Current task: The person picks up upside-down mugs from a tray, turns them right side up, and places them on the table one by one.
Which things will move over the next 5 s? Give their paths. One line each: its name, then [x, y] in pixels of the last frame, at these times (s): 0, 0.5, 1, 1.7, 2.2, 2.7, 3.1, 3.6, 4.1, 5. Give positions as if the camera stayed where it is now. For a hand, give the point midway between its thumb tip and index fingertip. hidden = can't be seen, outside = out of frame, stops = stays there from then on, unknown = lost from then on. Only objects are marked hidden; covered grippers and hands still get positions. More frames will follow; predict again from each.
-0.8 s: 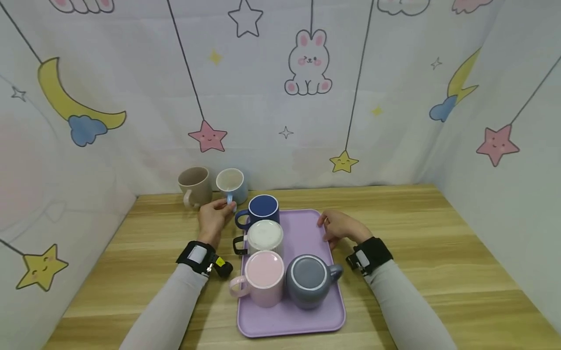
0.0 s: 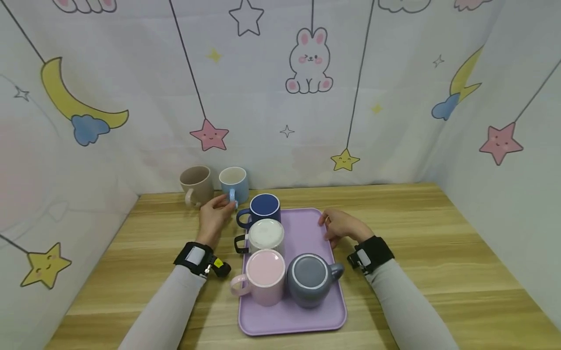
rounded gray mug: [310, 279] [310, 279] [310, 279] [310, 279] [310, 279] [310, 279] [311, 278] [311, 272] [310, 247] [296, 219]
left hand: [227, 200] [234, 221] [241, 229] stops
right hand: [317, 231] [317, 230] [317, 231] [316, 230] [320, 235] [326, 269] [327, 271] [324, 262] [322, 239] [310, 217]

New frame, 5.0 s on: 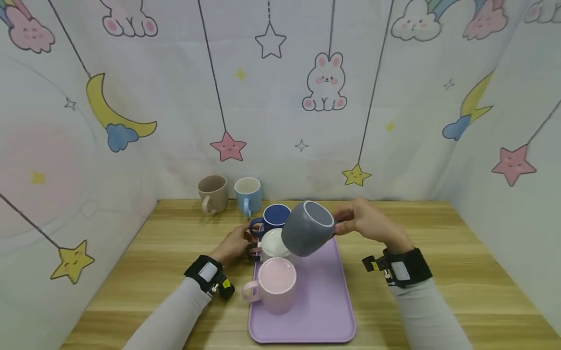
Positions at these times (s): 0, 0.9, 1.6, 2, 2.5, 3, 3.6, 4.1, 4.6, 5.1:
rounded gray mug: [308, 228] [289, 211] [288, 199] [288, 195] [286, 195] [303, 194] [294, 183] [288, 179] [276, 167] [273, 167]
left hand: [252, 237] [240, 223] [266, 199] [282, 216] [283, 216] [286, 210] [279, 202] [274, 198] [265, 187] [263, 184]
right hand: [322, 227] [305, 220] [300, 213] [299, 211] [297, 211] [297, 215] [320, 217] [328, 238] [329, 250] [328, 249]

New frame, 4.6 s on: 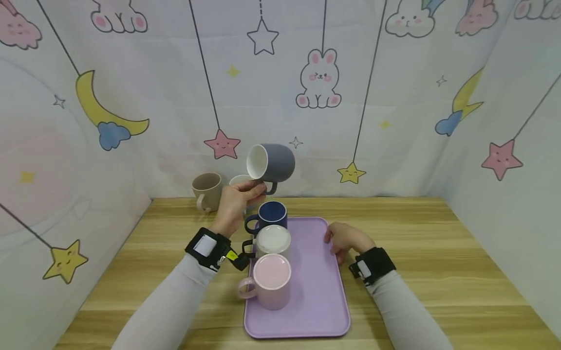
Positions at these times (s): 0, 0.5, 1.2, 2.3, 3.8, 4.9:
rounded gray mug: [271, 164] [272, 164] [277, 173] [279, 183] [279, 188] [279, 189]
left hand: [260, 185] [258, 182] [264, 184] [266, 193] [261, 199] [249, 216]

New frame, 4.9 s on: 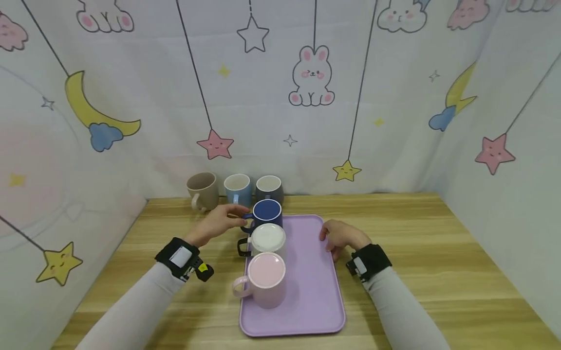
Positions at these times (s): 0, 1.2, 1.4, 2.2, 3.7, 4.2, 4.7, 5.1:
navy blue mug: [267, 213] [267, 212] [267, 213] [272, 203] [287, 178] [288, 173] [291, 171] [292, 170]
left hand: [244, 215] [250, 217] [249, 215] [253, 202] [264, 188] [267, 184] [272, 185] [274, 186]
right hand: [318, 243] [318, 243] [318, 243] [318, 243] [317, 240] [303, 204] [291, 195] [288, 194]

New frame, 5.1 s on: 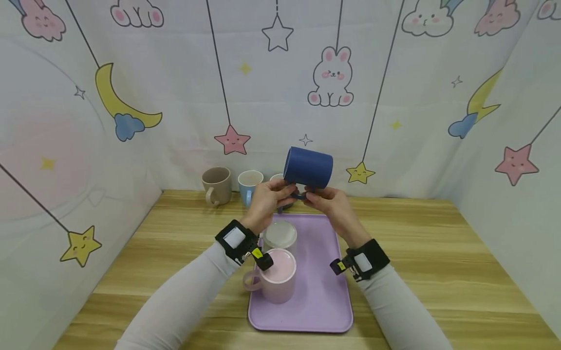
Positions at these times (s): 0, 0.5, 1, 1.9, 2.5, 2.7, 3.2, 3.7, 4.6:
navy blue mug: [308, 169] [305, 171] [304, 175] [313, 175] [318, 173] [318, 173] [326, 170] [324, 176] [315, 190]
left hand: [289, 184] [293, 189] [290, 195] [255, 217] [257, 225] stops
right hand: [302, 192] [306, 191] [307, 193] [318, 192] [323, 190] [324, 190] [328, 188] [326, 194] [315, 202]

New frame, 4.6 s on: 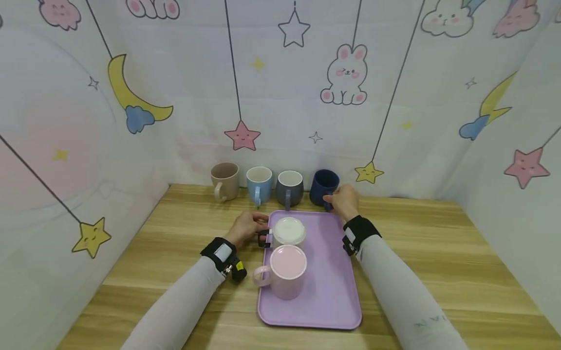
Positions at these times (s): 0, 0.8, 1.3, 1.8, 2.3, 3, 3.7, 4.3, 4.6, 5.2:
white mug with black handle: [288, 233] [288, 233] [288, 233] [288, 233] [288, 233] [288, 233] [288, 233] [288, 233] [286, 229] [287, 210]
left hand: [265, 222] [265, 222] [265, 222] [266, 222] [266, 217] [268, 223] [269, 234] [267, 232] [263, 227] [262, 211]
right hand: [324, 200] [315, 197] [324, 196] [334, 205] [336, 216] [335, 229] [336, 233] stops

